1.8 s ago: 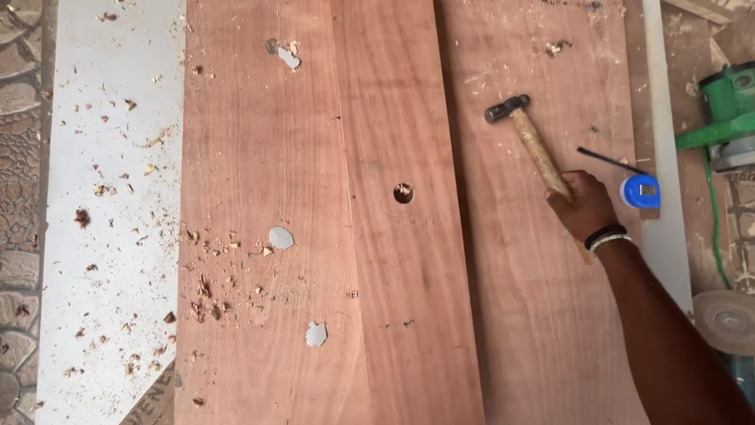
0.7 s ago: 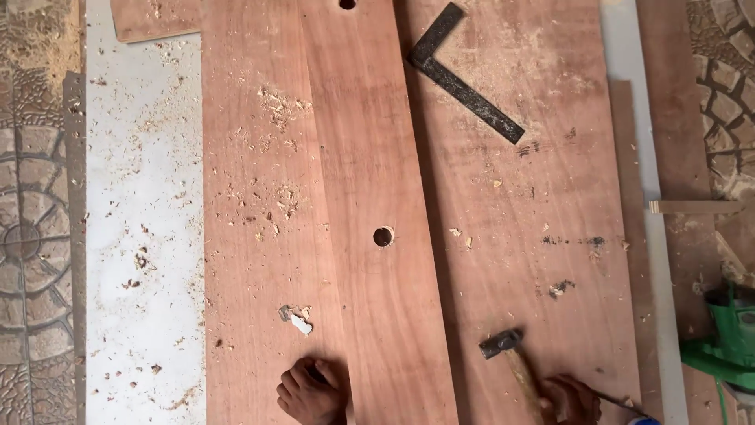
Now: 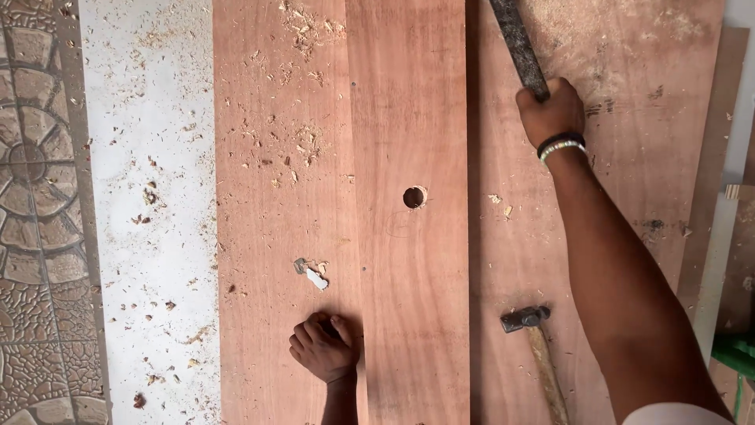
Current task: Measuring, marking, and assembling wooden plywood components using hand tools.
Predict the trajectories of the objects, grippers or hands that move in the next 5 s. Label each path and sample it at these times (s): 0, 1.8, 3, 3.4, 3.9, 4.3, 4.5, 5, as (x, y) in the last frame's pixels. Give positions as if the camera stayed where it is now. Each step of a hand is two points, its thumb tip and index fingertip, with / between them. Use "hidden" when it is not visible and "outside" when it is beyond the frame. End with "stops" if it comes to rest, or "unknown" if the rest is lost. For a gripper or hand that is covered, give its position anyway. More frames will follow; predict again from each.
dark metal try square: (514, 35) outside outside outside outside outside outside outside
left hand: (332, 315)/(320, 320) outside outside outside outside outside outside outside
right hand: (526, 98)/(542, 106) outside outside outside outside outside outside outside

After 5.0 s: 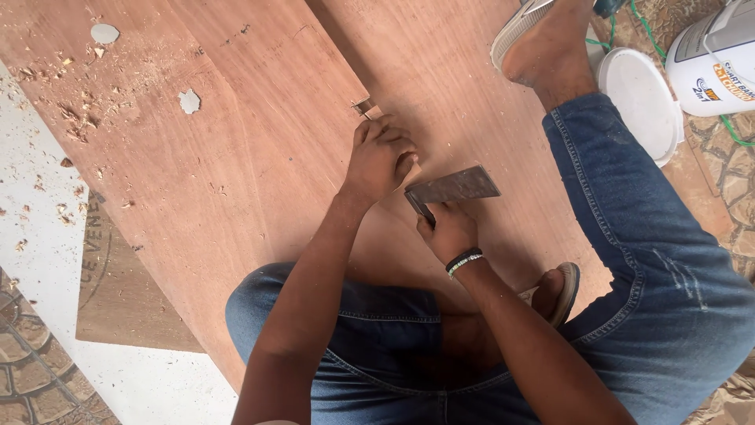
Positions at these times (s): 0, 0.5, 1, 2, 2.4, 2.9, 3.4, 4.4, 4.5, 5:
dark metal try square: (442, 189) (424, 193) (432, 186) (439, 183) (444, 188) (439, 184) (435, 186) (436, 182) (436, 182) (421, 169)
left hand: (412, 159)/(412, 156) (412, 160)/(412, 155) (411, 160)/(411, 155) (401, 153)/(405, 140) (384, 156)/(377, 155) (385, 157)/(377, 154) (393, 151)/(383, 151) (389, 143)/(385, 145) (389, 142)/(384, 144) (388, 142)/(388, 138)
right hand: (421, 217)/(426, 203) (414, 213)/(418, 206) (413, 210)/(417, 201) (414, 211)/(420, 205) (415, 213)/(418, 202) (416, 210)/(421, 206) (421, 209)/(424, 201) (422, 206)/(428, 208) (421, 206)/(428, 206) (416, 199)/(418, 187)

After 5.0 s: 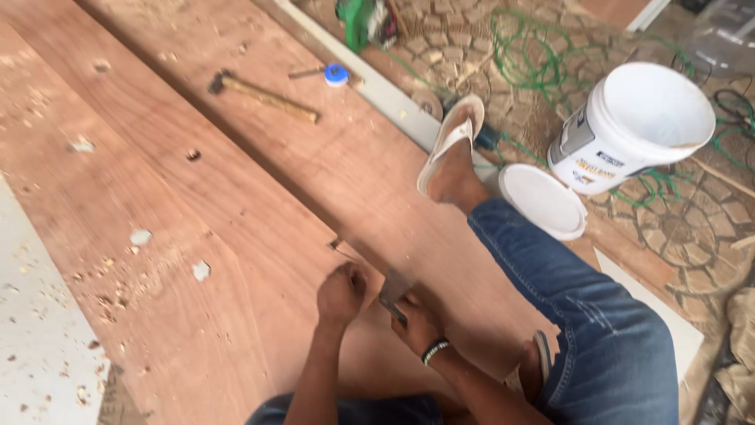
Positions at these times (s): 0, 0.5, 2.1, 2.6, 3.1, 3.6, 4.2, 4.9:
dark metal try square: (393, 293) (384, 255) (411, 240) (378, 255) (391, 258) (412, 254) (445, 259) (465, 257)
left hand: (360, 275)/(360, 272) (374, 275)/(361, 254) (392, 246)/(366, 217) (379, 250)/(346, 219) (375, 260)/(346, 226) (382, 263)/(355, 227) (375, 237)/(339, 205) (376, 242)/(344, 204)
right hand: (395, 319)/(394, 308) (396, 301)/(395, 283) (515, 59)/(507, 60) (376, 259)/(383, 247) (379, 273)/(389, 270) (389, 268)/(395, 262) (394, 268)/(399, 262) (406, 271)/(411, 264)

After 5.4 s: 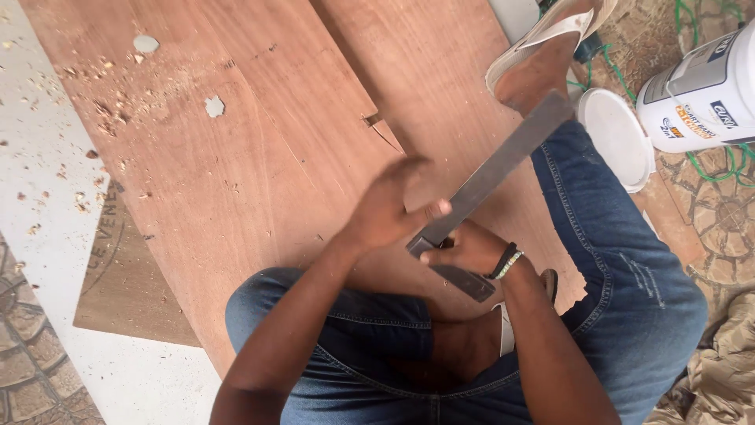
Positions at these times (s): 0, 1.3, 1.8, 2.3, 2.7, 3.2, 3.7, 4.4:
hammer with wooden handle: hidden hidden outside (455, 9) (502, 157) (475, 193) (451, 161) (451, 161)
dark metal try square: (466, 198) (152, 381) stops
long plywood plank with drilled holes: (289, 83) (289, 83) (289, 83) (289, 83) (289, 83) (289, 83) (358, 103) (368, 128)
left hand: (440, 205)/(423, 169) (288, 175)/(273, 150) (380, 131)/(350, 96) (366, 139)/(349, 104) (388, 188)/(354, 138) (400, 197)/(359, 142) (314, 207)/(298, 192) (343, 201)/(327, 195)
right hand: (426, 257)/(426, 242) (437, 101)/(436, 99) outside (491, 60)/(472, 72) (494, 182)/(488, 173) (470, 200)/(470, 199) (416, 164)/(414, 145) (406, 162)/(411, 153)

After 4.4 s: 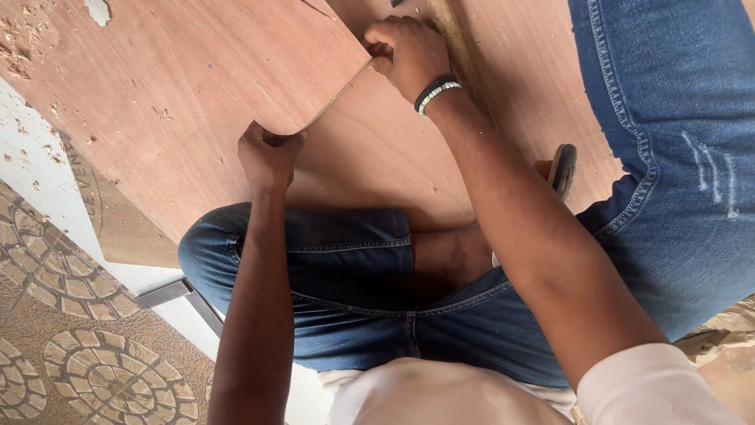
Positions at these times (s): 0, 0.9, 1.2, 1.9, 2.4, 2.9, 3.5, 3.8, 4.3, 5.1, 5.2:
long plywood plank with drilled holes: (254, 41) (235, 11) outside outside outside outside hidden hidden hidden hidden hidden
left hand: (303, 132)/(284, 127) (304, 129)/(279, 127) (301, 129)/(278, 130) (305, 136)/(274, 132) (307, 130)/(274, 132) (306, 127)/(275, 127) (301, 70)/(232, 3) (288, 45)/outside (295, 41)/(306, 27) (249, 48)/(309, 24) (254, 49)/(308, 23)
right hand: (370, 63)/(371, 48) (369, 63)/(369, 44) (368, 67)/(367, 46) (371, 70)/(369, 55) (369, 65)/(370, 50) (366, 60)/(366, 35) (308, 55)/(304, 61) (296, 26)/(290, 48) (250, 38)/(250, 48) (218, 65)/(216, 48) (213, 70)/(209, 48)

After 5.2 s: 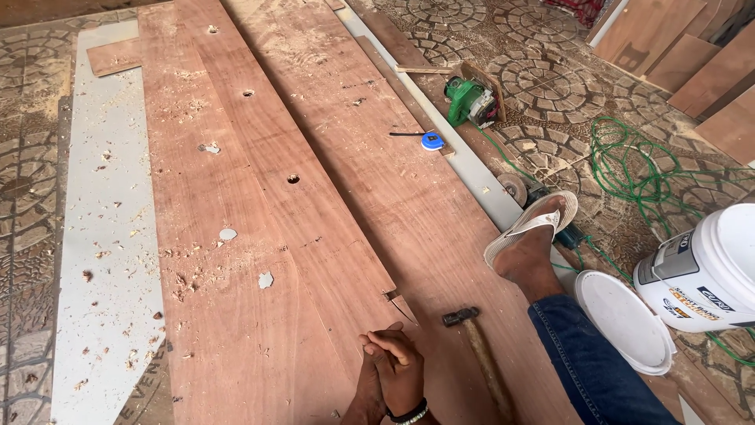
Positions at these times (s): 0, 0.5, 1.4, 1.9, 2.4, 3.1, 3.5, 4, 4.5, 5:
small bunch of nails: hidden hidden hidden hidden hidden hidden hidden (475, 267) (442, 299) (442, 299)
left hand: (366, 338)/(400, 330) (402, 338)/(424, 348) (362, 332)/(410, 322) (384, 322)/(382, 319) (396, 320)/(395, 321) (397, 328)/(396, 323) (395, 329)/(395, 325) (402, 322)/(401, 320) (416, 328)/(411, 321) (447, 366)/(447, 361)
right hand: (366, 345)/(366, 332) (393, 334)/(379, 325) (396, 323)/(402, 298) (487, 278)/(482, 273) (698, 201)/(666, 200) (741, 48)/(668, 57) (683, 89)/(627, 75) (475, 252)/(472, 258) (463, 293)/(455, 289) (469, 364)/(472, 362)

